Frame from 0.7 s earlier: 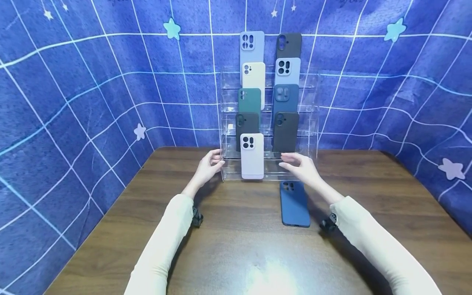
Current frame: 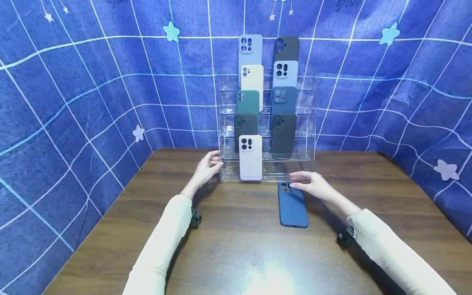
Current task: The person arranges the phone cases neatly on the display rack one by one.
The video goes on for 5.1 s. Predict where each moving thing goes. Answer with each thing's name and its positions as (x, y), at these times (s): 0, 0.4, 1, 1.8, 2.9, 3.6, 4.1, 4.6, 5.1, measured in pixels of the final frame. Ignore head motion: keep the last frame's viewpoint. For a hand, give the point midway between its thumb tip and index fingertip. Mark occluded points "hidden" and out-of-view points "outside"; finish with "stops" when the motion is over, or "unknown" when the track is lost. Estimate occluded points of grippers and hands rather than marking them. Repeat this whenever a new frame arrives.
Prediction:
dark blue phone case: (293, 205) (293, 205) (290, 206) (286, 213) (287, 204) (289, 182) (291, 163) (288, 152) (285, 156)
right hand: (285, 179) (288, 186) (290, 189) (291, 200) (289, 181) (295, 157) (300, 142) (296, 134) (291, 136)

